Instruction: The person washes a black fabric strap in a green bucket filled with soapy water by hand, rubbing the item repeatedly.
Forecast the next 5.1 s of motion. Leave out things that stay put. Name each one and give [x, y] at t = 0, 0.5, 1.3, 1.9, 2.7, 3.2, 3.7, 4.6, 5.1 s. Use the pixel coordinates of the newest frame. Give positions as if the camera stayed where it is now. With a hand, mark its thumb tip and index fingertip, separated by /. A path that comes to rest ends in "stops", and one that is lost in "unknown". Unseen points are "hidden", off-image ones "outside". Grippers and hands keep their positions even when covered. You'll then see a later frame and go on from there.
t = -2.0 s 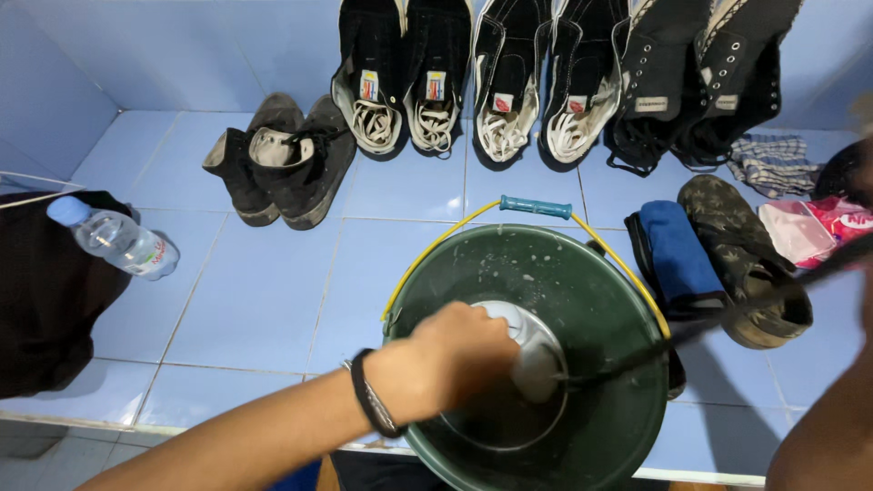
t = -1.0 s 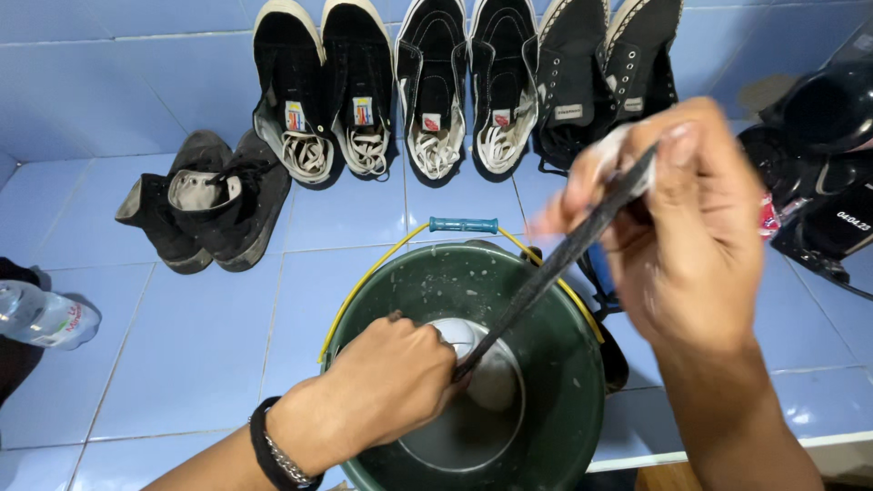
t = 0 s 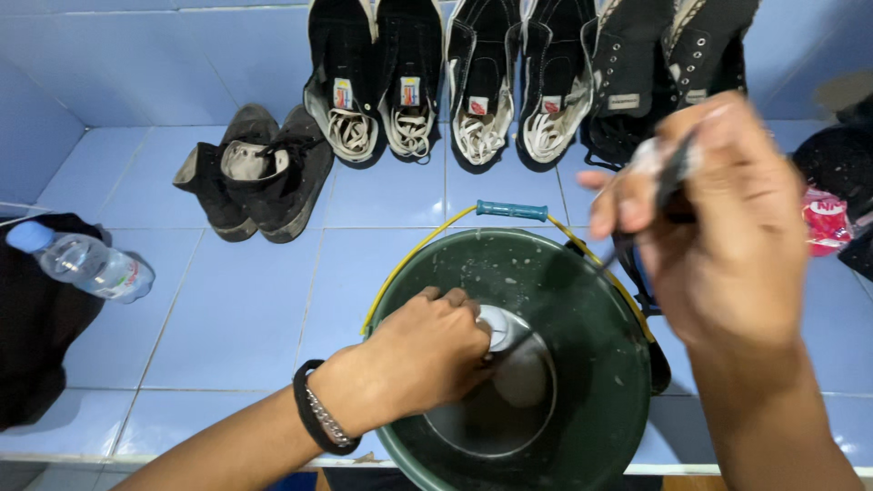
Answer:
black fabric strap: [614, 256] [571, 257] [506, 356] [473, 355] [475, 332] [481, 350] [476, 326] [445, 307] [412, 307]
left hand: [494, 373]/[467, 358] [540, 339]/[512, 369] [473, 333]/[437, 373] [450, 356]/[409, 387] [522, 327]/[469, 373] [472, 292]/[384, 349] [442, 253]/[358, 334] [395, 199]/[323, 286] [503, 271]/[425, 346]
right hand: [711, 136]/[668, 172] [696, 143]/[662, 180] [528, 373]/[504, 270] [493, 387]/[507, 418] [497, 374]/[523, 375] [494, 403]/[515, 440] [527, 444]/[543, 400] [484, 417]/[500, 423] [512, 389]/[476, 325]

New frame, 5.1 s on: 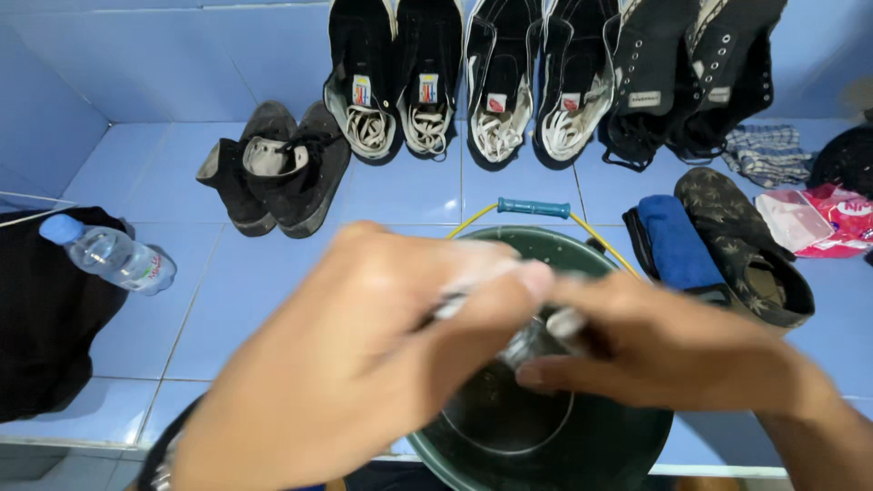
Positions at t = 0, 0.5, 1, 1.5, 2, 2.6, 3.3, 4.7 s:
black fabric strap: [443, 308] [489, 328] [508, 294] [492, 303] [491, 338] [441, 310] [497, 326] [472, 349]
left hand: [535, 273]/[456, 347] [472, 232]/[377, 311] [523, 249]/[428, 327] [519, 305]/[487, 385] [489, 273]/[377, 312] [523, 297]/[410, 362] [489, 276]/[394, 316] [448, 313]/[355, 364]
right hand: [535, 390]/[498, 326] [512, 423]/[520, 432] [559, 425]/[532, 324] [517, 353]/[529, 378] [501, 406]/[510, 427] [514, 409]/[492, 347] [509, 363]/[530, 419] [523, 377]/[540, 375]

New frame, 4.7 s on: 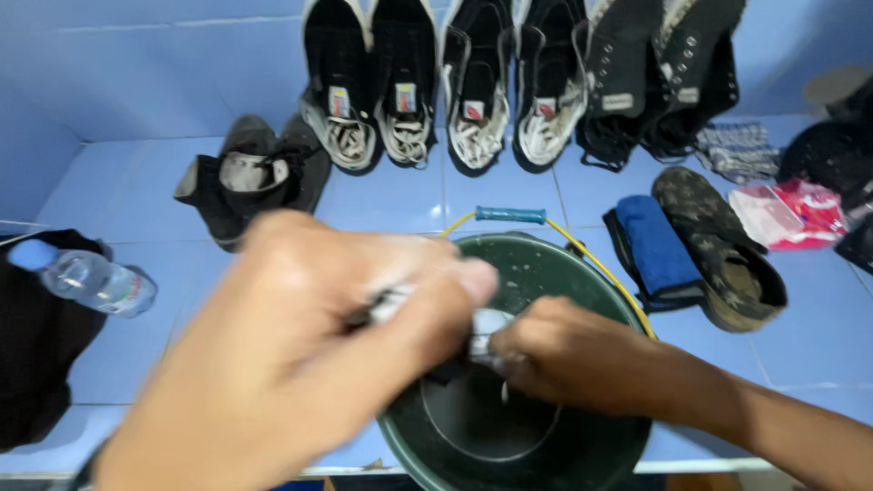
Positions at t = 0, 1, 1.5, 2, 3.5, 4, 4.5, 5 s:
black fabric strap: [457, 357] [387, 422] [392, 398] [428, 332] [425, 343] [334, 339] [386, 348] [385, 355]
left hand: [427, 326]/[335, 382] [441, 320]/[374, 373] [442, 310]/[385, 362] [478, 310]/[425, 364] [412, 287]/[392, 337] [449, 288]/[411, 337] [464, 293]/[412, 343] [458, 294]/[395, 345]
right hand: [511, 381]/[527, 379] [506, 319]/[547, 316] [541, 360]/[523, 348] [459, 389]/[453, 329] [496, 422]/[523, 429] [531, 377]/[485, 351] [501, 361]/[493, 365] [514, 389]/[494, 383]

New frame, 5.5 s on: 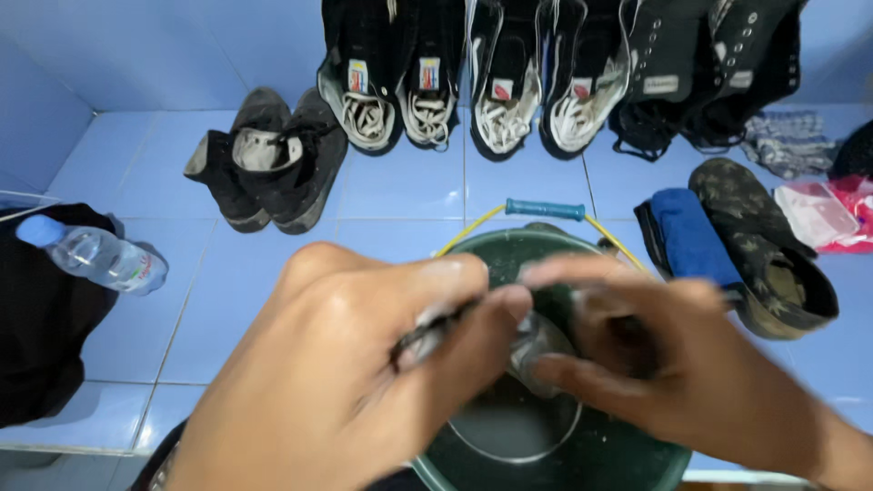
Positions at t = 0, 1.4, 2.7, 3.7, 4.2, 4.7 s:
black fabric strap: [430, 331] [355, 303] [611, 340] [608, 351] [560, 342] [723, 197]
left hand: [508, 308]/[421, 363] [452, 292]/[396, 389] [600, 372]/[586, 299] [538, 373]/[513, 381] [557, 362]/[561, 294] [489, 342]/[466, 311]
right hand: [538, 379]/[545, 337] [507, 406]/[465, 327] [609, 367]/[639, 371] [646, 364]/[668, 356] [575, 366]/[614, 379] [836, 316]/[777, 315]

